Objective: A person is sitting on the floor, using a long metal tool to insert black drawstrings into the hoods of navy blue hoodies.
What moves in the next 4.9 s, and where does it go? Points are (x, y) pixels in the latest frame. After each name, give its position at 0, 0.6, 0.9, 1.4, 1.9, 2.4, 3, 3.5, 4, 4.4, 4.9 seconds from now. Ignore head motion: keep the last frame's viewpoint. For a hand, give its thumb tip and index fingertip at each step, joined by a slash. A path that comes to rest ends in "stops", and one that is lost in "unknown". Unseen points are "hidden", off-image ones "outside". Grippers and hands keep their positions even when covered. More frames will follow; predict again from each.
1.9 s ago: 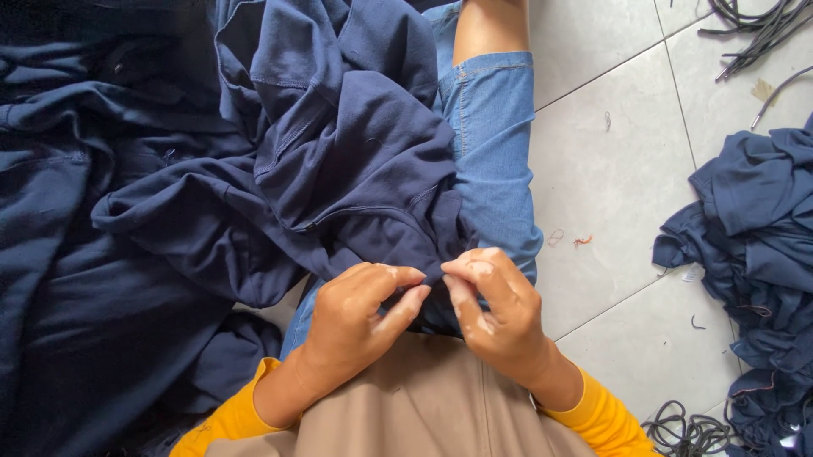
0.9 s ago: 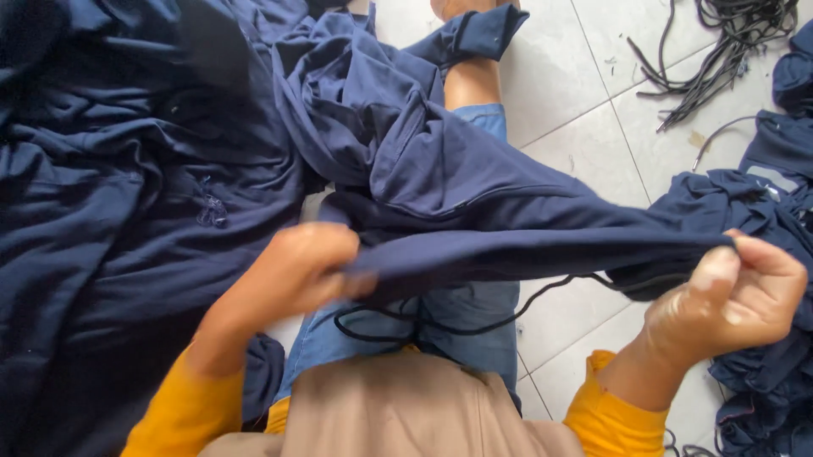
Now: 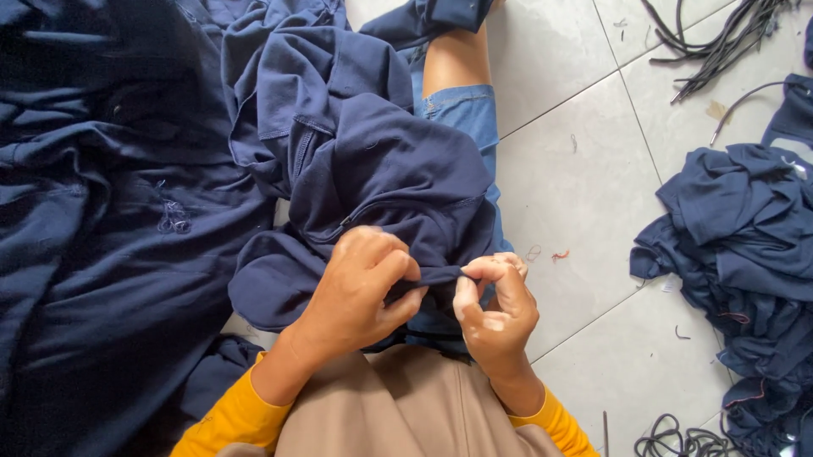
navy blue hoodie: (368, 178) (369, 178) (369, 181) (368, 181) (367, 186) (367, 184) (359, 183) (366, 197) (363, 179) (385, 182) (448, 142)
black drawstring: hidden hidden hidden hidden hidden hidden hidden (461, 313) (472, 328) (455, 334) (490, 331)
left hand: (425, 286)/(414, 278) (423, 294)/(417, 287) (418, 291)/(417, 285) (374, 275)/(382, 266) (400, 286)/(395, 280) (398, 272)/(398, 268) (404, 284)/(402, 277) (351, 252)/(350, 236) (468, 266)/(458, 265) (331, 139)/(267, 141) (448, 125)/(419, 71)
right hand: (460, 272)/(461, 272) (456, 290)/(454, 285) (437, 293)/(433, 289) (449, 298)/(442, 304) (448, 284)/(442, 282) (418, 283)/(415, 276) (430, 281)/(429, 289) (525, 330)/(509, 289) (477, 280)/(474, 251) (459, 279)/(446, 267) (506, 301)/(502, 286)

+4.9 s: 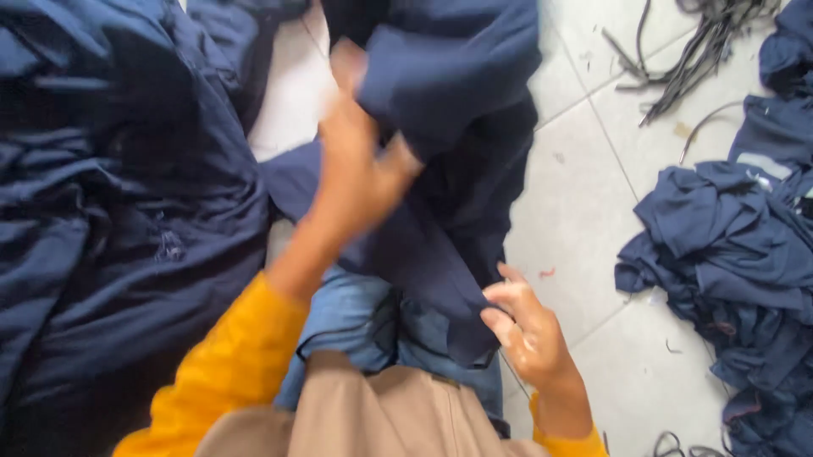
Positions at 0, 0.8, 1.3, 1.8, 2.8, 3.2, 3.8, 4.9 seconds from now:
navy blue hoodie: (426, 165) (416, 224) (424, 195) stops
black drawstring: (477, 341) (534, 333) hidden hidden hidden hidden hidden hidden
left hand: (423, 149)/(394, 103) (250, 293)/(238, 271) (438, 300)/(432, 287) (442, 288)/(439, 277) (441, 328)/(462, 307) (449, 337)/(442, 318) (468, 295)/(462, 285) (449, 304)/(444, 307)
right hand: (491, 312)/(486, 298) (557, 286)/(551, 280) (467, 294)/(458, 277) (473, 280)/(472, 277) (507, 279)/(509, 281) (511, 280)/(512, 280) (497, 287)/(499, 288) (471, 318)/(465, 297)

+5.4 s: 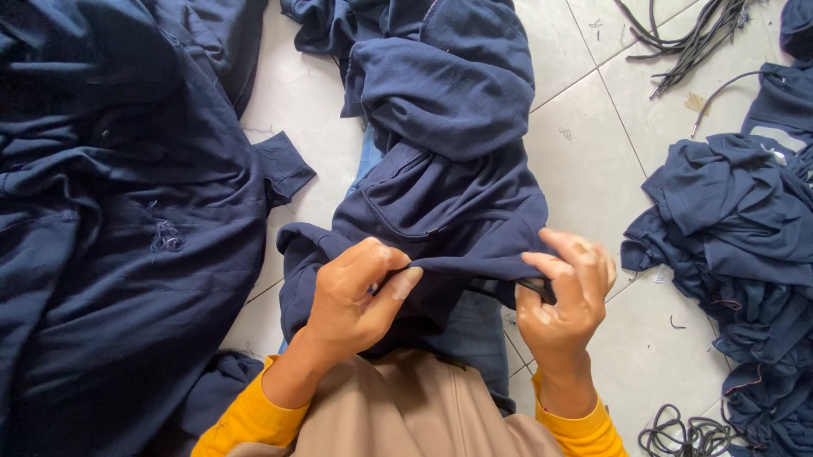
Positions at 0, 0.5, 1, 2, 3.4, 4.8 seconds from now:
black drawstring: (539, 287) hidden hidden hidden (523, 295) (570, 328)
left hand: (418, 268)/(411, 268) (443, 282)/(437, 273) (431, 276)/(433, 266) (438, 280)/(438, 280) (419, 287)/(425, 283) (381, 227)/(374, 239)
right hand: (538, 258)/(523, 262) (502, 258)/(499, 238) (455, 269)/(455, 263) (473, 270)/(461, 264) (444, 284)/(439, 283) (561, 332)/(561, 315)

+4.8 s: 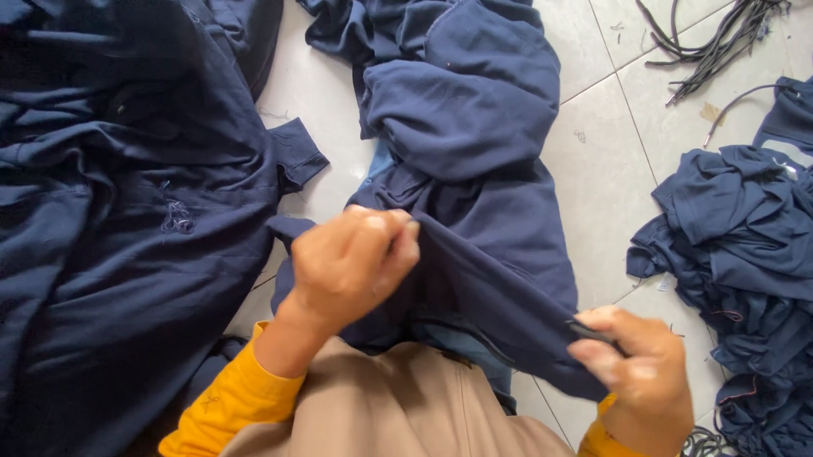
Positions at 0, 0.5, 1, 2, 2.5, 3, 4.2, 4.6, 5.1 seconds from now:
navy blue hoodie: (451, 184) (456, 177) (453, 180) (443, 166) (459, 220) (458, 193) (473, 231) stops
black drawstring: (589, 333) (570, 318) (557, 320) (549, 343) (549, 339) (549, 334) (556, 340) (557, 340) (556, 350)
left hand: (407, 221)/(399, 233) (444, 269)/(444, 262) (447, 268)/(440, 267) (430, 285)/(439, 282) (402, 401)/(423, 386) (428, 368)/(439, 338) (428, 353)/(431, 345) (428, 358)/(429, 349) (381, 322)/(383, 321)
right hand: (575, 337)/(575, 320) (473, 261)/(468, 252) (470, 266)/(463, 256) (449, 283)/(452, 278) (594, 360)/(598, 359) (461, 335)/(466, 340) (454, 348)/(459, 352) (457, 352)/(459, 355) (477, 379)/(471, 362)

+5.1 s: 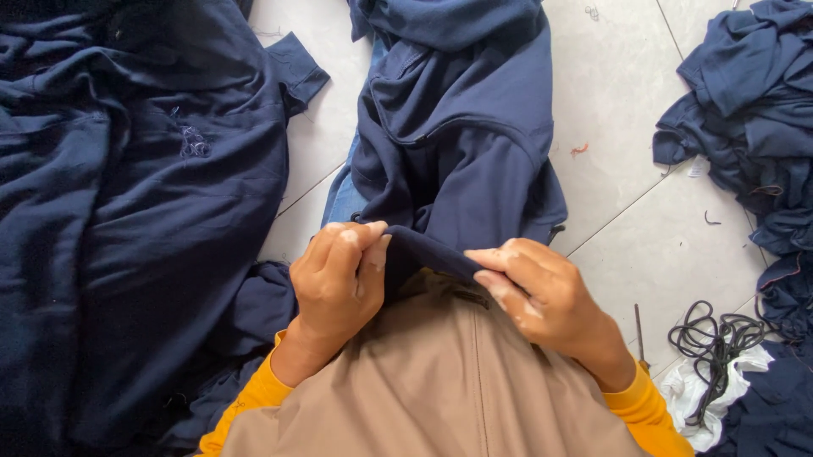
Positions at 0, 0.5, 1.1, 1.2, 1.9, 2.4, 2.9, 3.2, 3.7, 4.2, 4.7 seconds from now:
navy blue hoodie: (455, 127) (452, 144) (446, 133) (441, 133) (447, 136) (446, 135) (448, 135) (446, 134) (446, 138) (453, 139) (445, 132)
black drawstring: (556, 230) (572, 324) (550, 278) (546, 278) (550, 283) (550, 278) (550, 279) (548, 278) (552, 275) (555, 273) hidden
left hand: (379, 228)/(381, 227) (330, 215)/(331, 216) (410, 249)/(406, 241) (413, 250)/(411, 242) (415, 252)/(416, 244) (410, 261)/(411, 248) (418, 255)/(419, 248) (415, 256)/(417, 253) (325, 205)/(322, 221) (363, 210)/(360, 221) (402, 252)/(401, 242)
right hand: (481, 272)/(473, 257) (572, 303)/(568, 277) (436, 240)/(428, 231) (430, 243)/(423, 237) (433, 243)/(427, 239) (444, 242)/(442, 237) (436, 250)/(431, 241) (437, 252)/(423, 243) (483, 279)/(498, 279) (601, 256)/(596, 239) (432, 243)/(428, 234)

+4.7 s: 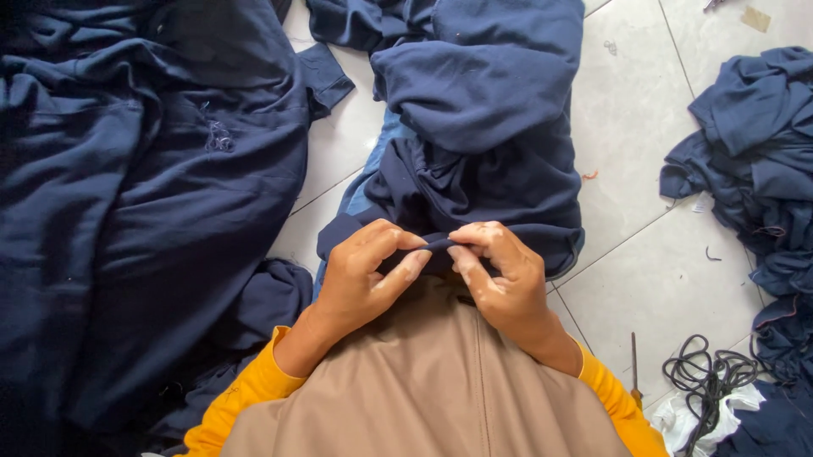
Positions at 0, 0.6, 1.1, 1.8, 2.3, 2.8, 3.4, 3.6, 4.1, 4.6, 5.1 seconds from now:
black drawstring: hidden hidden hidden hidden (577, 262) (574, 263) (573, 262) (571, 262) (570, 250) (569, 237) (569, 238)
left hand: (423, 252)/(423, 242) (418, 252)/(414, 245) (423, 256)/(433, 241) (456, 246)/(455, 236) (455, 249)/(460, 243) (450, 254)/(453, 242) (445, 260)/(446, 247) (439, 257)/(442, 245) (301, 183)/(304, 195) (433, 248)/(432, 248) (443, 255)/(439, 250)
right hand: (453, 245)/(450, 237) (469, 240)/(467, 235) (477, 249)/(474, 245) (484, 241)/(486, 234) (471, 247)/(471, 245) (472, 247)/(466, 245) (471, 248)/(470, 248) (462, 254)/(457, 251) (549, 297)/(559, 296) (600, 265)/(597, 235) (472, 248)/(466, 243)

